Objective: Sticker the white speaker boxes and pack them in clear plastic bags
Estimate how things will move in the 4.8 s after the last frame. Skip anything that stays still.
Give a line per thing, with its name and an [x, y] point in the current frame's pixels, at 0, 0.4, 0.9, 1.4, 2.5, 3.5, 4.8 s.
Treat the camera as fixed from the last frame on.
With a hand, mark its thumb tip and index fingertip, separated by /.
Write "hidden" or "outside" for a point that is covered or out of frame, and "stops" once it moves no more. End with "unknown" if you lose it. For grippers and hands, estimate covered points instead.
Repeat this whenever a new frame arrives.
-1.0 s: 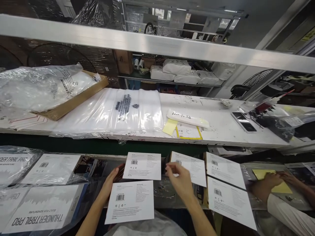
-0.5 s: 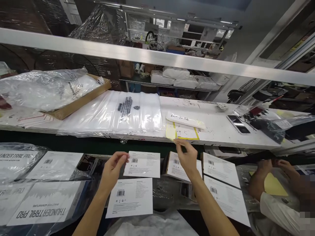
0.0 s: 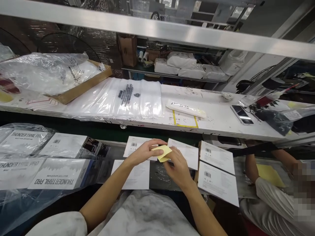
yellow sticker sheet: [162, 153] [159, 157] [150, 166] [138, 169] [129, 160] [130, 155] [125, 153]
left hand: [164, 150]/[168, 144] [150, 145]/[155, 147] [140, 156]/[149, 158] [132, 173]/[142, 151] [130, 152]/[133, 150] [131, 148]/[132, 147] [122, 146]/[122, 145]
right hand: [165, 157]/[161, 157] [157, 167]/[153, 166] [153, 171]/[149, 172] [143, 174]/[138, 174] [136, 153]/[135, 152] [137, 150]/[135, 151] [136, 152]/[136, 144]

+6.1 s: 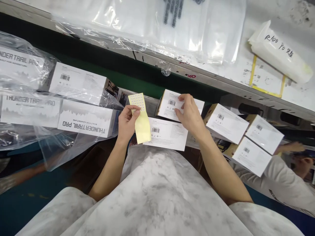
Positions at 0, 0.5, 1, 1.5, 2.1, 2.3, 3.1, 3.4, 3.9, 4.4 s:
yellow sticker sheet: [140, 118] [134, 125] [178, 126] [257, 70] [252, 68] [254, 69] [254, 73] stops
left hand: [139, 111]/[138, 111] [133, 117]/[132, 116] [183, 112]/[183, 112] [263, 58]/[263, 58] [245, 69]/[244, 72] [244, 72]/[244, 74] outside outside unknown
right hand: [177, 110]/[177, 102] [173, 131]/[172, 133] [214, 112]/[225, 102] [280, 79]/[271, 83] [247, 74]/[255, 66] [277, 63]/[285, 47] [269, 65]/[276, 49] [297, 44]/[283, 39] [256, 137]/[222, 136] [226, 158]/[222, 146]

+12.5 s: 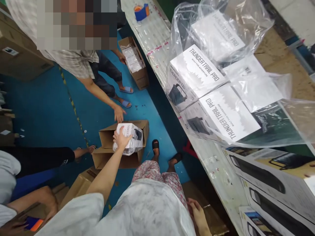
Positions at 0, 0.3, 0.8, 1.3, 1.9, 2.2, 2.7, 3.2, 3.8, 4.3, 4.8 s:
white speaker box: [129, 138] [127, 128] [142, 112] [148, 108] hidden hidden hidden hidden hidden hidden hidden
white speaker box: [276, 174] [276, 174] [276, 174] [276, 174] [276, 174] [292, 179] outside outside stops
clear plastic bag: [128, 140] [127, 130] [142, 114] [148, 108] hidden hidden hidden hidden hidden hidden hidden
left hand: [131, 135]/[123, 127] [129, 123]/[120, 116] [145, 112]/[136, 107] [159, 127]/[159, 130] unknown

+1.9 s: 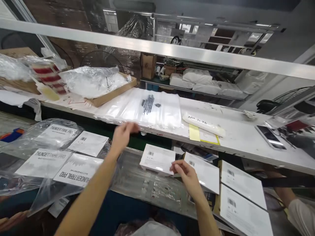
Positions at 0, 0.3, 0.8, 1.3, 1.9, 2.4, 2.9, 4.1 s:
clear plastic bag: hidden hidden hidden [134, 106] [143, 111] [167, 155] [137, 224] [153, 186]
left hand: [130, 120]/[136, 126] [124, 108]/[123, 107] [113, 103]/[112, 103] [111, 91]/[115, 92] [128, 113]/[131, 114] [145, 178]/[155, 138] [94, 227]/[90, 230] [138, 151]/[135, 156]
right hand: [174, 163]/[171, 165] [165, 166]/[162, 162] [166, 160]/[163, 158] [151, 118]/[143, 116] [157, 102]/[155, 100] [156, 149]/[168, 161] outside [179, 177]/[179, 185]

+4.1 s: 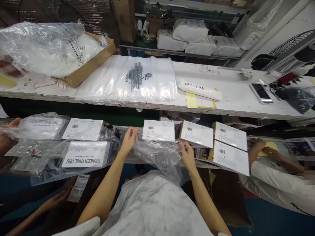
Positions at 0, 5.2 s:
white speaker box: [159, 131] [48, 171]
clear plastic bag: [158, 154] [50, 177]
left hand: [139, 128]/[137, 133] [13, 180]/[22, 180]

